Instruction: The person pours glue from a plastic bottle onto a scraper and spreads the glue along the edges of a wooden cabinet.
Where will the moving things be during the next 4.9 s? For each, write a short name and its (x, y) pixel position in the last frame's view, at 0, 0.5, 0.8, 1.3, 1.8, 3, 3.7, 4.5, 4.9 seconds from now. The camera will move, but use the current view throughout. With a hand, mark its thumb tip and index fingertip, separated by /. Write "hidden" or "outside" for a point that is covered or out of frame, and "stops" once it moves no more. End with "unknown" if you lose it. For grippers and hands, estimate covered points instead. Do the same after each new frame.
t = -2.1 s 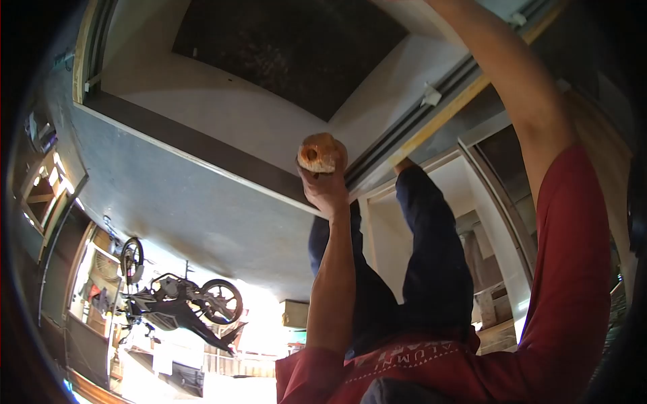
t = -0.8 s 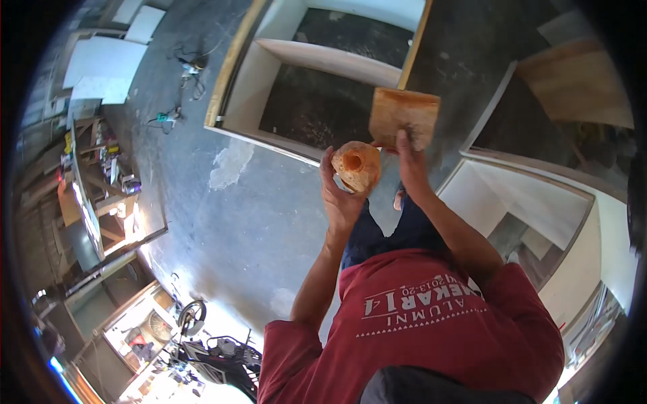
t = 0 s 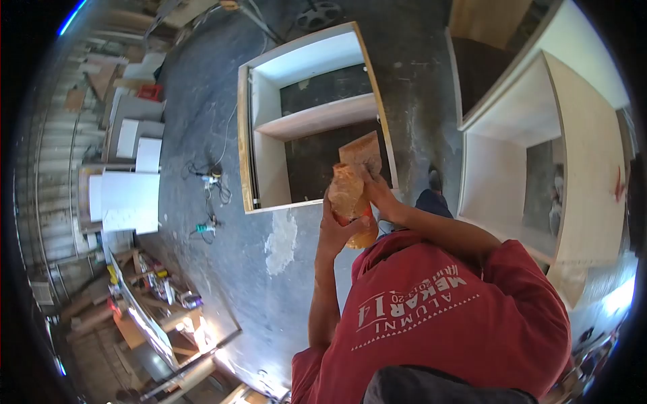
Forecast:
plastic bottle of orange glue: (351, 205) (323, 221) (302, 221) (312, 265) (316, 309) (314, 382) (339, 390) (349, 399) outside
flat brown glue scraper: (361, 154) (430, 197) (420, 190) (386, 200) (390, 234) (370, 319) (380, 316) (389, 324) (393, 325)
left hand: (366, 217)/(336, 188) (333, 237)/(319, 209) (317, 238)/(300, 207) (338, 289)/(304, 252) (338, 344)/(296, 294) (339, 388)/(303, 363) (368, 393)/(335, 372) (379, 399)/(340, 382) (393, 402)/(351, 388)
right hand: (363, 165)/(353, 174) (437, 201)/(435, 208) (430, 190)/(423, 188) (397, 204)/(380, 195) (400, 238)/(387, 232) (378, 326)/(367, 316) (388, 324)/(376, 315) (396, 331)/(384, 322) (400, 332)/(388, 324)

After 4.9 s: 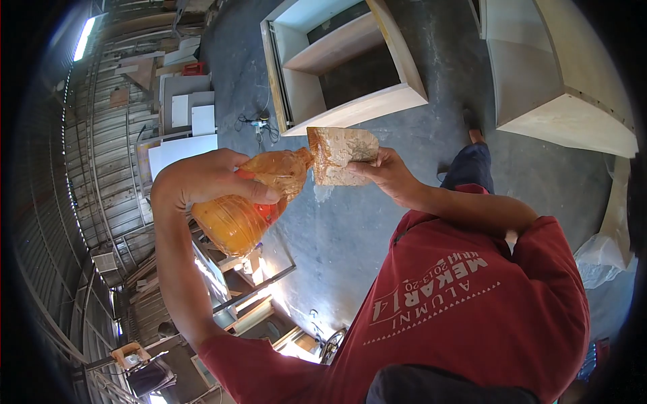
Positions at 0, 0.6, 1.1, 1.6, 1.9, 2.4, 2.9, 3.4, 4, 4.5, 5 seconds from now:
plastic bottle of orange glue: (250, 198) (251, 188) (237, 149) (250, 129) (281, 134) (384, 146) (434, 166) (440, 151) (446, 153) stops
flat brown glue scraper: (342, 157) (342, 149) (317, 103) (272, 69) (305, 69) (373, 67) (398, 70) (401, 64) (398, 52) (401, 50) (393, 44)
left hand: (277, 198)/(261, 192) (274, 184)/(262, 183) (235, 155)/(248, 139) (248, 144)/(250, 114) (300, 146)/(277, 124) (394, 150)/(374, 144) (442, 164)/(431, 165) (450, 150)/(432, 147) (456, 154)/(436, 149) stops
right hand: (349, 164)/(339, 157) (349, 158)/(339, 151) (327, 114)/(318, 110) (294, 60)/(270, 60) (319, 69)/(306, 68) (375, 67)/(379, 62) (400, 66)/(401, 65) (404, 57)/(399, 61) (403, 45)/(395, 53) (406, 43)/(400, 52) (399, 38)/(391, 46)

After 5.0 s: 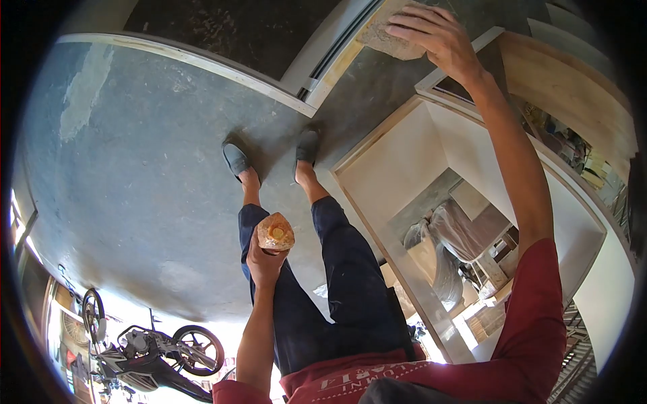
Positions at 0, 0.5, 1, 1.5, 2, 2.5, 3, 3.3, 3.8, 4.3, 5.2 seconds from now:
plastic bottle of orange glue: (275, 233) (269, 230) (255, 245) (241, 242) (235, 241) (228, 239) (149, 213) (103, 174) (79, 150) (90, 153) (97, 150)
flat brown glue scraper: (396, 30) (406, 73) (289, 104) (252, 117) (213, 72) (209, 77) (224, 107) (222, 99) (215, 88) (168, 96) (213, 106)
left hand: (289, 246)/(260, 225) (286, 242)/(255, 222) (265, 257)/(239, 238) (252, 253)/(226, 234) unknown
right hand: (418, 39)/(391, 29) (428, 80)/(408, 67) (309, 122)/(303, 111) (273, 131)/(264, 118) (223, 84)/(226, 70) (219, 95)/(220, 74) (240, 137)/(223, 94) (227, 128)/(219, 87) (217, 117)/(213, 80) (163, 123)/(158, 90) (219, 142)/(218, 100)

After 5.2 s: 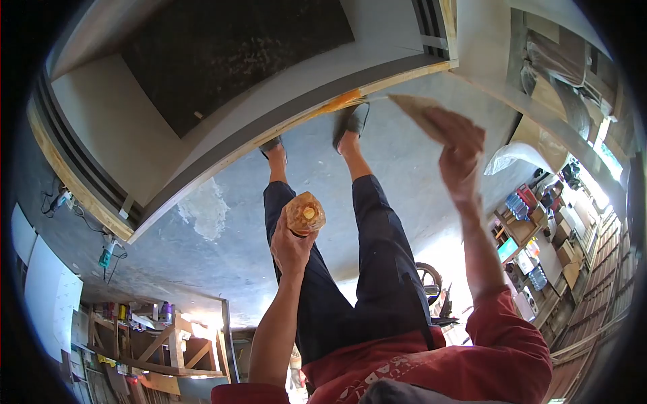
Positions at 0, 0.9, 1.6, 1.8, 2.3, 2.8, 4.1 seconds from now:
plastic bottle of orange glue: (304, 214) (308, 211) (316, 195) (344, 188) (398, 178) (377, 182) (374, 187)
flat brown glue scraper: (423, 115) (421, 99) (513, 90) (486, 54) (468, 37) (460, 56) (396, 120)
left hand: (318, 227)/(289, 206) (318, 226)/(290, 203) (327, 208)/(297, 190) (362, 192)/(332, 183) (414, 183)/(384, 177) (394, 188)/(361, 184) (388, 192)/(355, 189)
right hand: (448, 134)/(427, 110) (436, 123)/(420, 105) (512, 99)/(512, 78) (494, 70)/(484, 58) (475, 51)/(464, 48) (479, 60)/(468, 47) (414, 131)/(405, 111)

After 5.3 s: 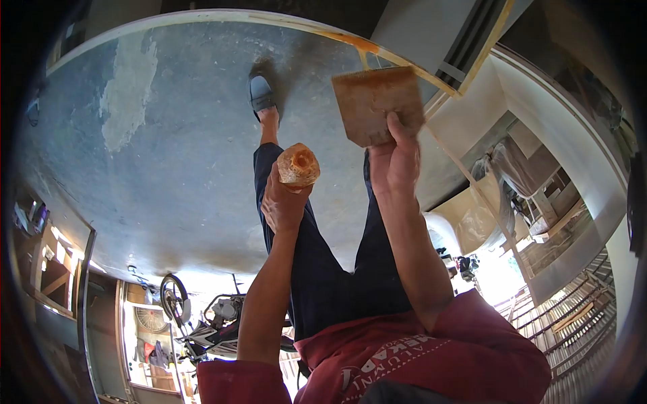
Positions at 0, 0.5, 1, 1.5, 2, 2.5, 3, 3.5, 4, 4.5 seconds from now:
plastic bottle of orange glue: (298, 167) (300, 167) (298, 167) (305, 157) (394, 194) (394, 189) (387, 187) stops
flat brown glue scraper: (378, 105) (386, 84) (385, 80) (483, 119) (520, 111) (489, 95) (481, 85) (494, 74) (499, 79) (489, 93)
left hand: (310, 183)/(276, 161) (312, 182)/(279, 159) (311, 182)/(278, 159) (322, 170)/(286, 153) (410, 201)/(384, 188) (406, 198)/(382, 185) (401, 196)/(377, 183) stops
right hand: (399, 111)/(393, 98) (392, 112)/(388, 78) (380, 107)/(372, 73) (485, 143)/(500, 123) (527, 124)/(522, 119) (489, 111)/(482, 105) (485, 108)/(476, 99) (498, 90)/(490, 83) (501, 98)/(491, 90) (494, 111)/(485, 101)

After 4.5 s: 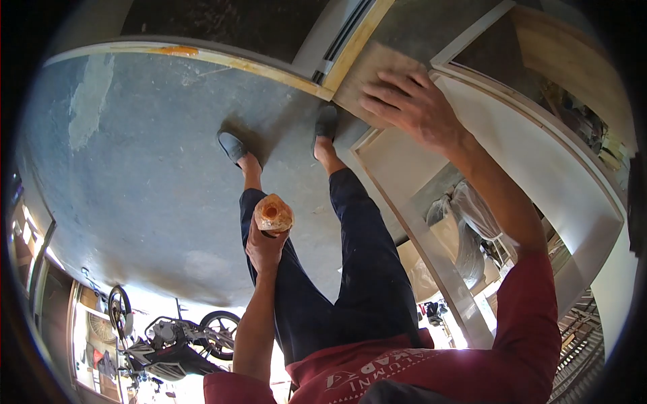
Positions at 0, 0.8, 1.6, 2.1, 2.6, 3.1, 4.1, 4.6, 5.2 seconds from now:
flat brown glue scraper: (377, 84) (393, 16) (427, 35) (445, 9) (438, 1) outside outside outside (456, 12)
right hand: (390, 110)/(368, 95) (412, 31)/(384, 20) (435, 54)/(412, 39) (456, 24)/(436, 9) (447, 18)/(425, 2) outside outside (443, 19)/outside (475, 37)/(456, 14)

